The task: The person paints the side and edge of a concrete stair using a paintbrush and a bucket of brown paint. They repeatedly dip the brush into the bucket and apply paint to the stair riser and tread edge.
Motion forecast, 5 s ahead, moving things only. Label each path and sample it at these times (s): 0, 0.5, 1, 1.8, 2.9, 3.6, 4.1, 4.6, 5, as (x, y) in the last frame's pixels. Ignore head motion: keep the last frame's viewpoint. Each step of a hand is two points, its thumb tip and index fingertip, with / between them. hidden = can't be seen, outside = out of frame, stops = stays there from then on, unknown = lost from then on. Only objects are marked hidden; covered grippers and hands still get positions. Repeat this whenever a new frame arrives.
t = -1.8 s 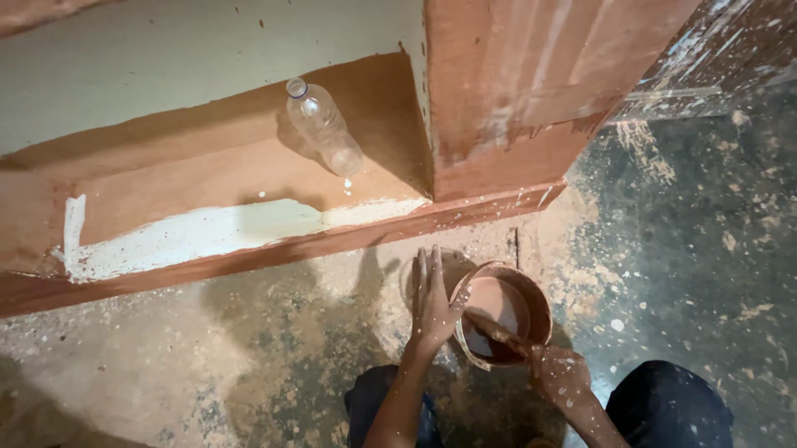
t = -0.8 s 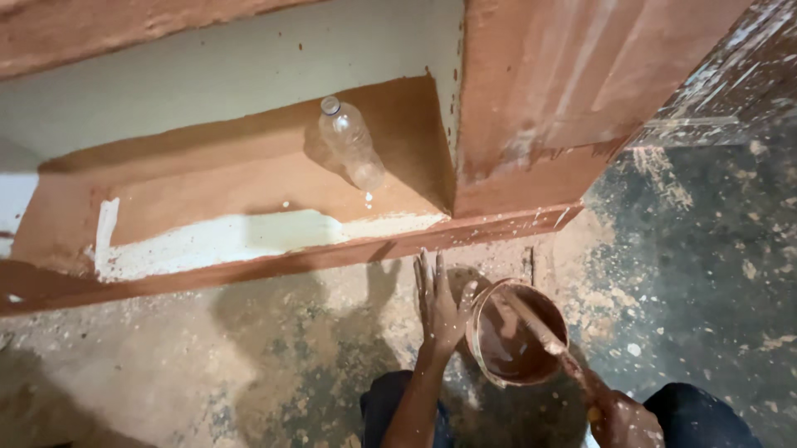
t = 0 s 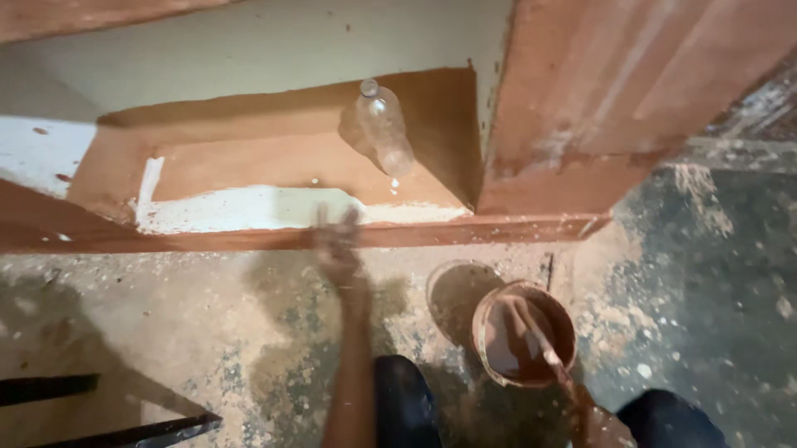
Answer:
wide paintbrush: (548, 351) (595, 279) (695, 255) (682, 241) (672, 254) (672, 268) (513, 239) (504, 246) (644, 273)
left hand: (328, 228)/(321, 208) (461, 206)/(454, 179) (454, 219)/(442, 184) (418, 235)/(395, 207) (321, 254)/(343, 211) (323, 252)/(344, 207) (327, 246)/(349, 202) (330, 244)/(349, 201) (324, 248)/(342, 203)
right hand: (581, 394)/(589, 372) (612, 340)/(620, 314) (675, 298)/(675, 300) (657, 281)/(660, 277) (628, 292)/(636, 283) (622, 291)/(625, 289) (532, 297)/(543, 274) (525, 312)/(526, 290) (600, 298)/(607, 288)

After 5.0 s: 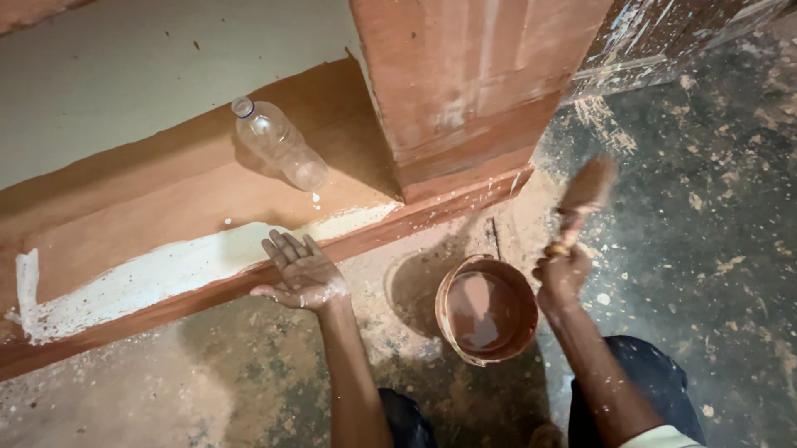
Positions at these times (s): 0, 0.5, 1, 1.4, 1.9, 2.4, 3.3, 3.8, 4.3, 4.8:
wide paintbrush: (575, 212) (449, 243) (475, 211) (502, 202) (458, 217) (558, 203) (558, 204) (553, 189) (451, 241) (602, 194)
left hand: (255, 294)/(263, 238) (254, 294)/(263, 237) (263, 283)/(278, 230) (260, 288)/(273, 234) (269, 273)/(282, 226) (272, 269)/(287, 218) (291, 247)/(295, 214) (389, 214)/(369, 183) (382, 212)/(356, 184) (363, 225)/(338, 196)
right hand: (546, 247)/(549, 236) (487, 272)/(485, 266) (486, 271)/(487, 250) (506, 248)/(509, 232) (484, 266)/(482, 247) (543, 229)/(549, 222) (534, 235)/(537, 234) (568, 224)/(568, 221) (487, 264)/(475, 271) (586, 207)/(582, 214)

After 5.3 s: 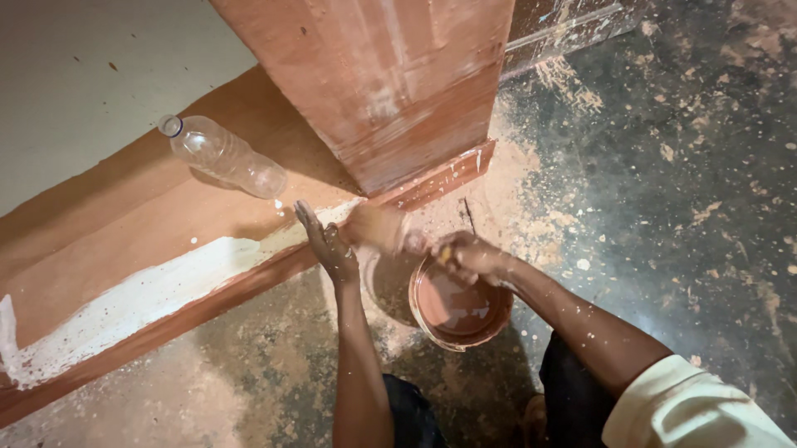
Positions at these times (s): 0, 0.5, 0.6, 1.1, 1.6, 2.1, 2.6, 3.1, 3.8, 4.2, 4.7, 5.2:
wide paintbrush: (398, 236) (481, 166) (430, 193) (591, 125) (564, 214) (650, 280) (598, 303) (543, 312) (414, 324) (406, 313) (471, 310) (468, 317)
small bucket of brown paint: (460, 299) (460, 299) (460, 299) (460, 299) (460, 299) (460, 299) (463, 293) (413, 321) (389, 332) (389, 334) (390, 335) (384, 342)
left hand: (331, 227)/(302, 201) (342, 217)/(314, 195) (340, 218)/(309, 197) (339, 222)/(310, 198) (373, 258)/(364, 232) (385, 302)/(374, 273) (437, 292)/(426, 266) (404, 318)/(401, 286) (336, 341)/(322, 310) (334, 343)/(324, 312) (340, 343)/(331, 305) (343, 331)/(331, 290)
right hand: (451, 259)/(433, 256) (490, 213)/(494, 192) (476, 250)/(470, 224) (567, 183)/(565, 177) (585, 270)/(585, 246) (666, 322)/(668, 306) (642, 359)/(647, 331) (591, 356)/(586, 329) (440, 327)/(443, 319) (458, 319)/(447, 300) (517, 341)/(506, 318) (501, 350)/(504, 333)

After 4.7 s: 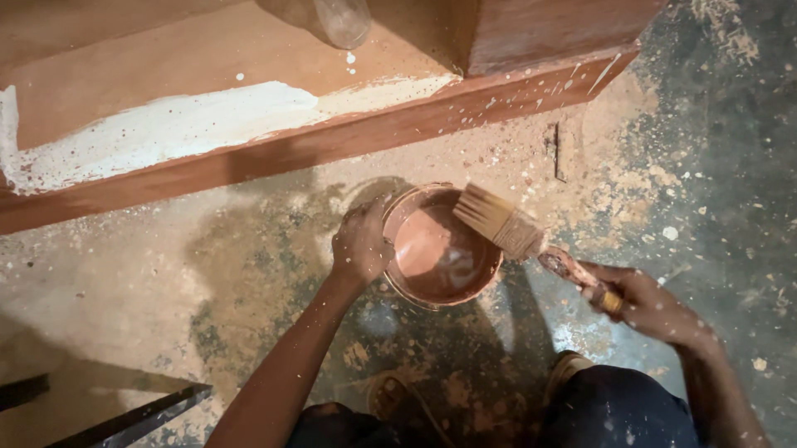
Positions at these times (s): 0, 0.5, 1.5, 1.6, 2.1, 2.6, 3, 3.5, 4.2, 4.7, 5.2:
wide paintbrush: (533, 246) (534, 250) (556, 172) (520, 170) (620, 147) (560, 128) (539, 139) (633, 132) (633, 135) (499, 161) (513, 148)
left hand: (381, 239)/(383, 195) (395, 224)/(396, 170) (369, 206)/(363, 155) (382, 175)/(380, 122) (406, 146)/(409, 100) (390, 142)/(388, 91) (389, 142)/(386, 91) (379, 147)/(376, 97) (375, 149)/(370, 101) (383, 147)/(380, 97) (385, 146)/(381, 98)
right hand: (582, 290)/(571, 265) (566, 292)/(571, 277) (562, 219)/(562, 224) (535, 207)/(543, 210) (599, 189)/(598, 176) (559, 172)/(543, 171) (552, 184)/(534, 184) (625, 155)/(603, 162) (621, 161)/(605, 160) (534, 197)/(524, 191) (533, 197)/(521, 190)

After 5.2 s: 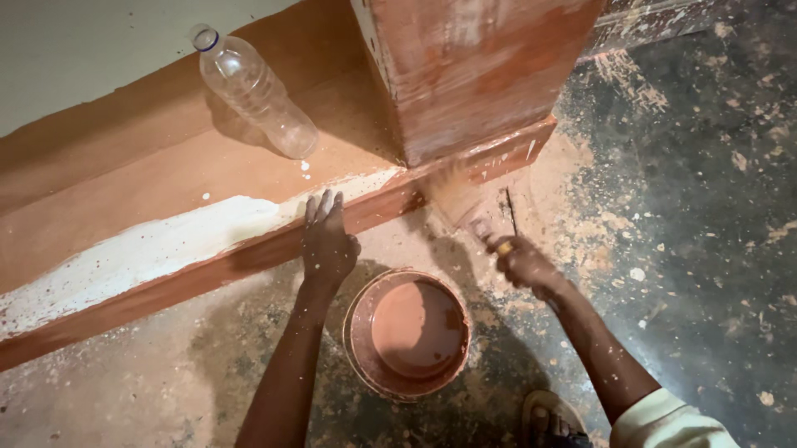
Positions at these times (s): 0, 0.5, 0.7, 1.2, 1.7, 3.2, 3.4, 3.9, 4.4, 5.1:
wide paintbrush: (471, 217) (552, 194) (451, 224) (566, 180) (575, 171) (478, 313) (442, 319) (457, 304) (490, 268) (546, 192)
left hand: (347, 237)/(336, 195) (341, 239)/(324, 197) (352, 234)/(343, 206) (337, 235)/(324, 196) (356, 222)/(342, 182) (361, 197)/(338, 161) (359, 207)/(340, 164) (362, 205)/(344, 162) (355, 223)/(341, 179) (351, 239)/(347, 197)
right hand: (499, 260)/(487, 254) (536, 229)/(525, 231) (483, 266)/(477, 259) (546, 224)/(537, 216) (575, 205)/(559, 204) (551, 328)/(522, 302) (513, 330)/(499, 311) (521, 328)/(501, 294) (538, 301)/(526, 274) (552, 222)/(551, 210)

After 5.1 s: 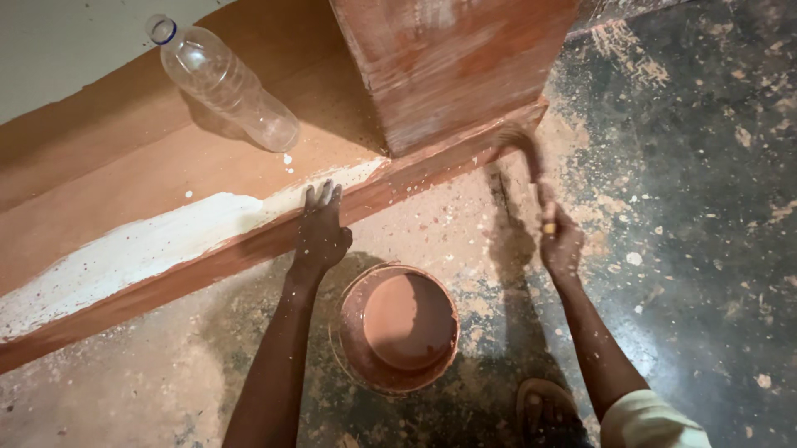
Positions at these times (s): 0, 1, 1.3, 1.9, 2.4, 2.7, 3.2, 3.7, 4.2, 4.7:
wide paintbrush: (539, 177) (573, 176) (457, 215) (556, 162) (509, 177) (539, 163) (574, 153) (432, 233) (545, 188) (501, 188)
left hand: (340, 232)/(334, 189) (336, 234)/(328, 193) (340, 237)/(334, 192) (330, 239)/(329, 199) (334, 240)/(331, 217) (340, 235)/(333, 189) (337, 235)/(330, 189) (344, 231)/(340, 187) (328, 240)/(321, 195) (333, 237)/(326, 193)
right hand: (546, 207)/(545, 195) (558, 207)/(557, 195) (493, 246)/(484, 222) (549, 209)/(546, 198) (521, 223)/(512, 210) (544, 208)/(539, 192) (570, 202)/(563, 200) (483, 253)/(465, 231) (540, 220)/(549, 201) (529, 212)/(527, 200)

